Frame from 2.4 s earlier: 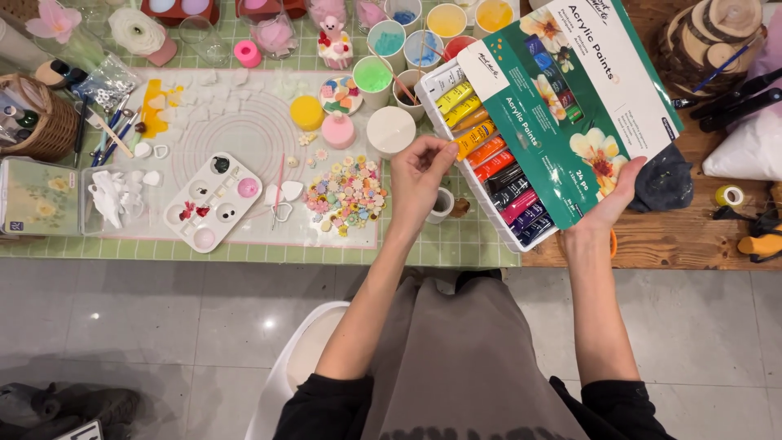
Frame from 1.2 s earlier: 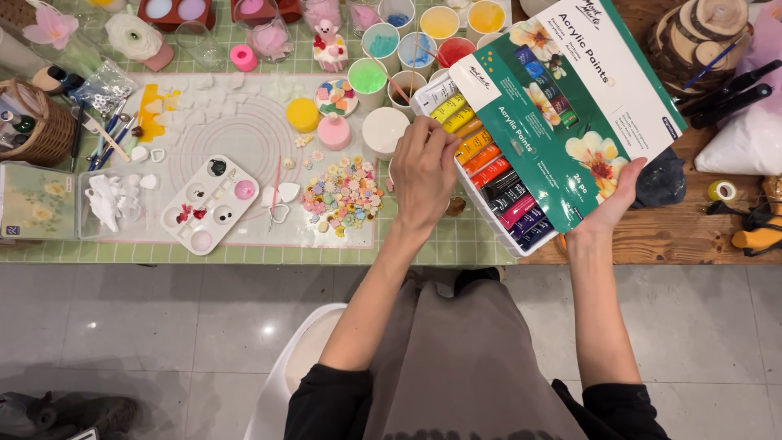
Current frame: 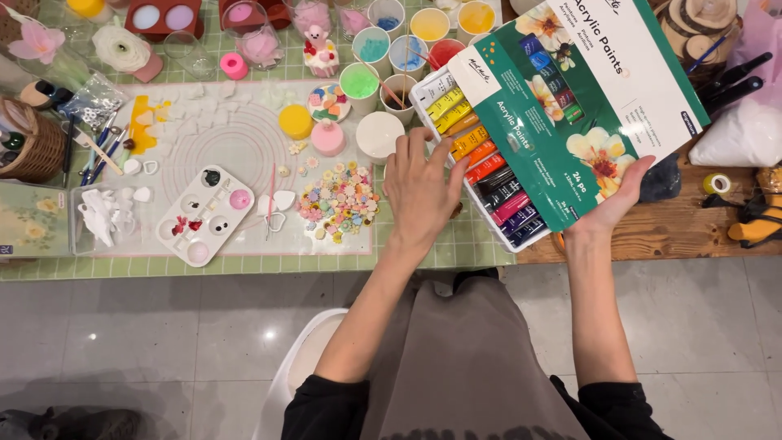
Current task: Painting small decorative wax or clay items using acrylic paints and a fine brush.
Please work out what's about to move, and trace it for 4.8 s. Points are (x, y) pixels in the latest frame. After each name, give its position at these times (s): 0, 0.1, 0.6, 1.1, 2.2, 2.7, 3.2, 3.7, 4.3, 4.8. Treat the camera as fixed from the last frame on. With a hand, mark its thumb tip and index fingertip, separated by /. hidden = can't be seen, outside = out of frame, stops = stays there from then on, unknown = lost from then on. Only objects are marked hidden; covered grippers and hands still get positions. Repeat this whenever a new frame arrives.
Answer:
green and white acrylic paints box: (577, 108) (576, 106) (574, 109) (568, 110) (592, 92) (636, 87) (653, 82) (641, 84) (634, 95) (626, 95)
white tray of paint tubes: (486, 159) (484, 157) (489, 160) (489, 181) (500, 159) (533, 118) (533, 119) (527, 113) (528, 113) (532, 107)
magenta paint tube: (511, 208) (507, 206) (515, 210) (509, 216) (525, 199) (551, 169) (532, 181) (533, 172) (549, 162) (532, 162)
yellow-orange paint tube: (469, 142) (467, 140) (474, 144) hidden (482, 137) (524, 90) (505, 96) (504, 89) (508, 89) (517, 79)
left hand: (462, 161)/(449, 139) (463, 163)/(447, 138) (469, 164)/(455, 144) (474, 145)/(488, 111) (549, 107)/(547, 88) (528, 122)/(516, 110) (504, 127)/(505, 114) (505, 120)/(506, 106) (509, 184)/(515, 172) (507, 170)/(507, 161)
right hand: (653, 158)/(619, 125) (652, 159)/(618, 125) (650, 164)/(614, 133) (646, 152)/(611, 125) (609, 164)/(602, 137) (644, 149)/(641, 121) (670, 148)/(659, 122) (664, 152)/(638, 121) (657, 157)/(632, 123) (649, 157)/(622, 121)

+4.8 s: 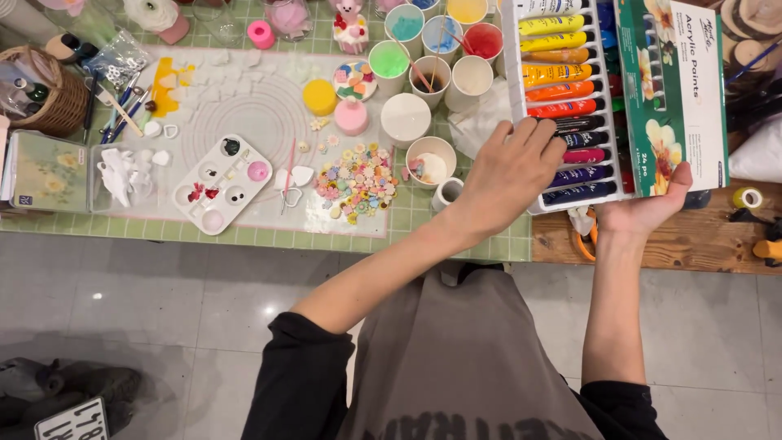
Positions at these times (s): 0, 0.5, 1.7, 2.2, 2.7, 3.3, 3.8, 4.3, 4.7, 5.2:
green and white acrylic paints box: (670, 98) (674, 97) (635, 90) (636, 86) (660, 92) (664, 99) (652, 105) (638, 104) (649, 96) (651, 97)
white tray of paint tubes: (568, 104) (571, 103) (528, 108) (541, 111) (520, 129) (550, 109) (547, 120) (552, 117) (552, 113) (542, 116)
magenta paint tube: (582, 156) (533, 125) (302, 224) stops
red paint tube: hidden hidden hidden hidden (598, 196) (603, 196) (607, 196) (613, 189) (610, 190) (606, 193)
yellow-orange paint tube: (556, 73) (559, 73) (516, 86) (527, 84) (482, 116) (527, 92) (528, 102) (521, 93) (520, 91) (513, 95)
left hand: (546, 164)/(548, 154) (494, 120)/(495, 128) (321, 230)/(309, 224) (497, 126)/(502, 110) (596, 118)/(601, 121) (547, 120)/(506, 72) (531, 136)/(526, 109) (539, 124)/(524, 100) (538, 121)/(485, 76) (492, 83)/(482, 29)
right hand: (687, 164)/(662, 124) (690, 165)/(665, 125) (662, 154)/(636, 120) (675, 157)/(644, 120) (686, 160)/(645, 127) (692, 172)/(666, 136) (693, 170)/(664, 139) (686, 166)/(650, 136) (695, 169)/(660, 137) (696, 167)/(664, 134)

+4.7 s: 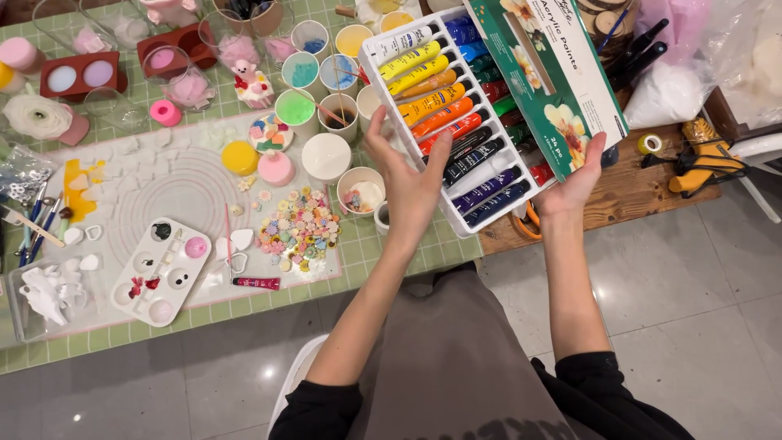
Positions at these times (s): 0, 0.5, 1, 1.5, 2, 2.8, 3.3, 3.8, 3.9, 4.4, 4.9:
green and white acrylic paints box: (546, 79) (548, 80) (545, 80) (561, 85) (559, 86) (565, 88) (599, 101) (615, 105) (612, 105) (608, 102) (602, 101)
white tray of paint tubes: (462, 120) (459, 121) (446, 117) (447, 119) (450, 113) (455, 113) (492, 114) (502, 113) (502, 113) (497, 114) (493, 113)
red paint tube: (541, 172) (537, 176) (526, 176) (529, 173) (532, 170) (547, 167) (511, 158) (504, 158) stops
yellow-orange paint tube: (433, 103) (427, 109) (420, 111) (416, 116) (418, 112) (424, 101) (464, 92) (478, 85) (476, 86) (470, 88) (467, 88)
left hand: (444, 137)/(384, 107) (388, 116)/(359, 72) (509, 185)/(519, 168) (516, 188)/(542, 143) (520, 176)/(524, 158) (528, 166)/(536, 155) (475, 157)/(468, 143) (463, 158)/(451, 150) stops
right hand: (606, 135)/(569, 114) (606, 134)/(570, 110) (602, 136)/(563, 111) (603, 138)/(566, 113) (606, 137)/(559, 118) (615, 139)/(572, 111) (639, 155)/(606, 122) (655, 150)/(622, 114) (653, 149)/(619, 115) (647, 146)/(615, 115) (645, 144)/(611, 113)

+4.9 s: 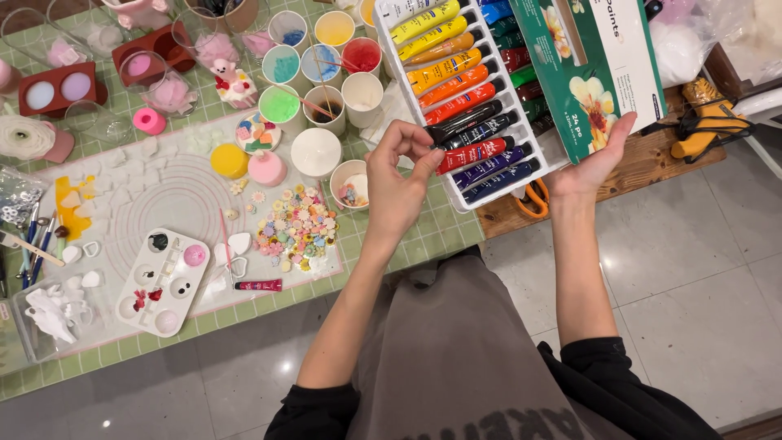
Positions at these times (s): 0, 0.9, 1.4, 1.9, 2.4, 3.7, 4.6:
green and white acrylic paints box: (589, 71) (573, 68) (516, 90) (521, 88) (522, 68) (535, 63) (539, 60)
white tray of paint tubes: (474, 94) (501, 92) (449, 106) (454, 103) (433, 117) (440, 118) (447, 109)
red paint tube: (474, 154) (213, 266) (263, 287) (266, 279) (263, 285) stops
yellow-orange paint tube: (445, 70) (468, 63) (418, 86) (427, 82) (405, 104) (406, 114) (261, 242)
left hand: (440, 152)/(428, 146) (213, 276)/(203, 277) (271, 295)/(263, 296) (282, 290)/(281, 289) (306, 217)/(301, 208) (389, 146)/(377, 116) (259, 264)/(272, 263)
right hand: (637, 114)/(599, 83) (623, 123)/(578, 91) (562, 119)/(524, 104) (570, 124)/(533, 97) (579, 121)/(537, 89) (595, 118)/(556, 88) (591, 124)/(553, 88)

